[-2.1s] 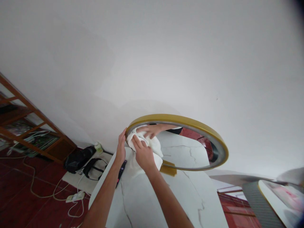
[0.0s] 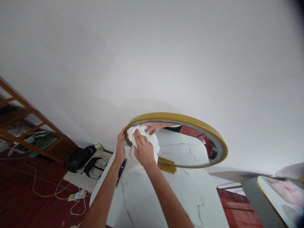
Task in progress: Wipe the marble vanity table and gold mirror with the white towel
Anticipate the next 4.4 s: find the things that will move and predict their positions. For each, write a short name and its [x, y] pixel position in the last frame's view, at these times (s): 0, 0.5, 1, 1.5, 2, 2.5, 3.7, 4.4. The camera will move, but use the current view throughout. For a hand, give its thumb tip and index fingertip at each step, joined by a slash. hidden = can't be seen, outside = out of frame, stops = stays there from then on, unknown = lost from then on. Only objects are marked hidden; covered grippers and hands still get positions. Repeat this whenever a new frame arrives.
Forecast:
white towel: [140, 152] [140, 163] [140, 153] [142, 152] [146, 161] [140, 150] [153, 154] [150, 149]
left hand: [123, 136]/[123, 129] [124, 136]/[124, 129] [124, 136]/[124, 129] [124, 136]/[124, 128] [124, 136]/[125, 128] [124, 136]/[124, 129] [133, 133]/[131, 122] [133, 133]/[131, 123]
right hand: [139, 147]/[134, 133] [139, 154]/[131, 140] [141, 150]/[135, 136] [141, 146]/[135, 133] [141, 151]/[135, 142] [140, 145]/[135, 133] [142, 146]/[136, 135] [148, 143]/[143, 131]

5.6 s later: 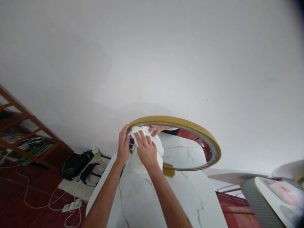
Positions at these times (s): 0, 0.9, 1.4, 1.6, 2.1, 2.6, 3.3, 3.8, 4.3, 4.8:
white towel: [145, 153] [146, 154] [147, 151] [150, 156] [146, 154] [151, 157] [158, 160] [169, 153] [171, 153] [175, 160]
left hand: [129, 136]/[127, 126] [129, 135]/[127, 126] [128, 135]/[126, 126] [129, 135]/[127, 126] [129, 135]/[127, 126] [128, 135]/[126, 126] [135, 137]/[129, 125] [164, 134]/[165, 120] [163, 134]/[164, 120] [161, 134]/[165, 120]
right hand: [141, 144]/[135, 133] [144, 145]/[137, 135] [150, 143]/[150, 132] [141, 145]/[137, 134] [152, 144]/[155, 134] [143, 147]/[137, 136] [168, 149]/[175, 141] [165, 144]/[167, 135] [171, 143]/[178, 136] [184, 147]/[193, 141]

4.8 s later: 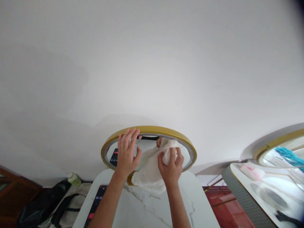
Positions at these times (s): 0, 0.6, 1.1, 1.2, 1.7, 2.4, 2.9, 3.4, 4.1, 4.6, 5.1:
white towel: [156, 170] [150, 166] [158, 169] [156, 167] [170, 163] [169, 159] [169, 159] [167, 165] [158, 162] [155, 159] [132, 163]
left hand: [138, 146]/[139, 131] [137, 147]/[138, 131] [137, 146]/[137, 131] [137, 146]/[138, 131] [137, 146]/[138, 131] [137, 146]/[138, 131] [137, 146]/[138, 131] [136, 145]/[138, 131] [102, 160]/[96, 145] [106, 158]/[98, 146] [107, 158]/[99, 145]
right hand: [163, 153]/[170, 146] [158, 155]/[159, 146] [149, 157]/[144, 147] [149, 157]/[144, 146] [176, 149]/[187, 138] [160, 142]/[158, 131] [156, 142]/[153, 131] [173, 143]/[174, 134] [159, 143]/[158, 132] [126, 145]/[118, 134] [114, 153]/[104, 142]

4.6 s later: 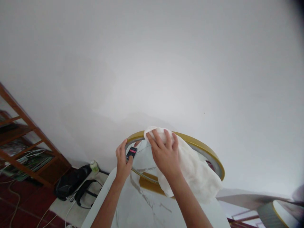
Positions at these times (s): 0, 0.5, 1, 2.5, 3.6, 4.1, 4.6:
white towel: [185, 166] [159, 164] [154, 166] [231, 191] [213, 193] [221, 182] [209, 194]
left hand: [132, 154]/[126, 141] [132, 153]/[128, 141] [133, 154]/[128, 142] [200, 158]/[219, 145] [201, 155]/[213, 144] unknown
right hand: [154, 145]/[148, 134] [142, 150]/[136, 138] [135, 151]/[131, 139] [220, 169]/[217, 153] [233, 175]/[234, 162] [223, 166]/[222, 151] [230, 177]/[234, 167]

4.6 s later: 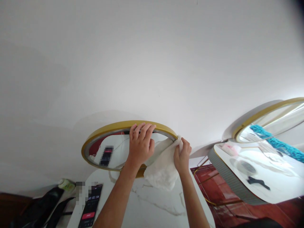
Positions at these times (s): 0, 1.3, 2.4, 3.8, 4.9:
white towel: [164, 166] [166, 162] [173, 167] [160, 198] outside
left hand: [150, 137]/[155, 126] [150, 136]/[156, 126] [173, 147]/[183, 137] [169, 157]/[178, 148] outside/[132, 227]
right hand: [178, 146]/[180, 137] [173, 147]/[177, 137] [178, 153]/[182, 143] [162, 189]/[164, 176] outside/[140, 227]

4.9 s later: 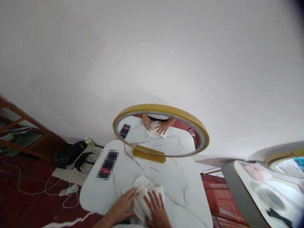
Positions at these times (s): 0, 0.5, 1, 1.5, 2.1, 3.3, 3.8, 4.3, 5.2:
white towel: [144, 199] [146, 182] [144, 189] [146, 203] [138, 174] [153, 206] [160, 188] [160, 177] [153, 201]
left hand: [134, 216]/[139, 194] [140, 181]/[144, 171] [138, 191]/[141, 179] [137, 206]/[140, 192] [131, 172]/[136, 164] [142, 211]/[148, 195] [148, 187]/[154, 177] [150, 175]/[155, 166] [142, 203]/[149, 190]
right hand: [147, 220]/[145, 197] [148, 186]/[147, 172] [147, 197]/[147, 180] [147, 213]/[147, 193] [140, 177]/[141, 165] [155, 222]/[154, 200] [160, 194]/[160, 180] [161, 180]/[161, 168] [156, 210]/[157, 193]

